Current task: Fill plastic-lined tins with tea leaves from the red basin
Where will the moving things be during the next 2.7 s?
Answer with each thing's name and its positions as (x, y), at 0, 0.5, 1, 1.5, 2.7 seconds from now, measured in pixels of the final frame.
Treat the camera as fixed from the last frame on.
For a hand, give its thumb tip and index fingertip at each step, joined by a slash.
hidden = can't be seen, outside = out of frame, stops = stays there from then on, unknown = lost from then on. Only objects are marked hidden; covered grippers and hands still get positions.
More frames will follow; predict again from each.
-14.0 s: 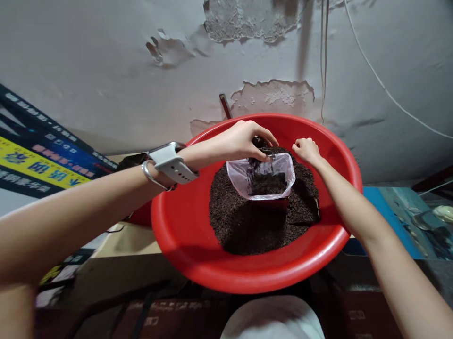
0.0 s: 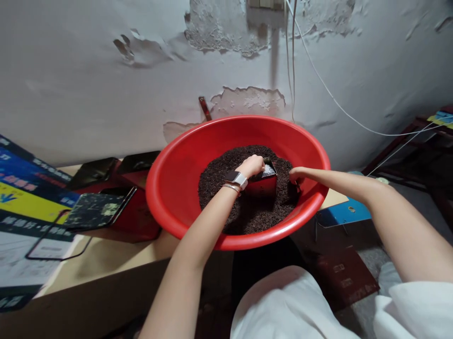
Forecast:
black tin lid: hidden hidden (281, 169) (285, 150) (257, 172)

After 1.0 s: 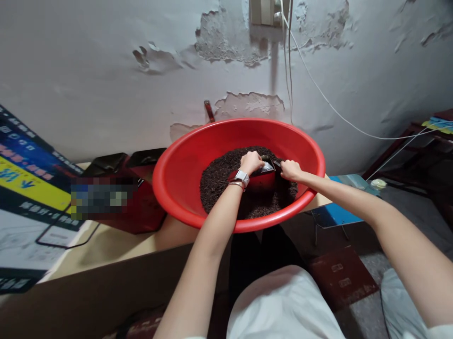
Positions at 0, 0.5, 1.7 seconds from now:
black tin lid: (278, 166) (281, 148) (255, 169)
left hand: (261, 166)/(261, 165) (263, 165)/(263, 167) (252, 161)/(252, 167)
right hand: (282, 172)/(281, 167) (285, 153)/(284, 150) (261, 155)/(265, 159)

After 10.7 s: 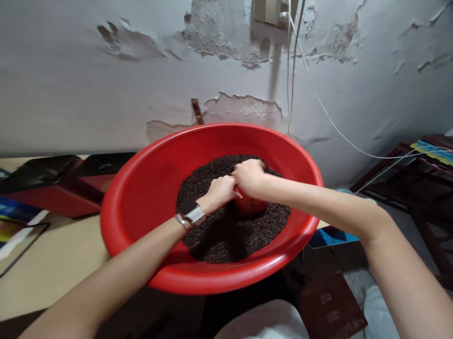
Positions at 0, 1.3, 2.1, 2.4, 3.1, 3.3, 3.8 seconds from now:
black tin lid: (251, 171) (244, 184) (265, 175) stops
clear plastic liner bag: hidden hidden (241, 200) (240, 195) (240, 185) (241, 184) (245, 177)
left hand: (241, 194)/(239, 189) (222, 161)/(225, 164) (236, 183)/(233, 187) (236, 184)/(234, 188) (227, 173)/(235, 170) (225, 173)/(232, 172) (247, 181)/(243, 167)
right hand: (238, 184)/(239, 177) (245, 176)/(246, 171) (242, 192)/(246, 197) unknown

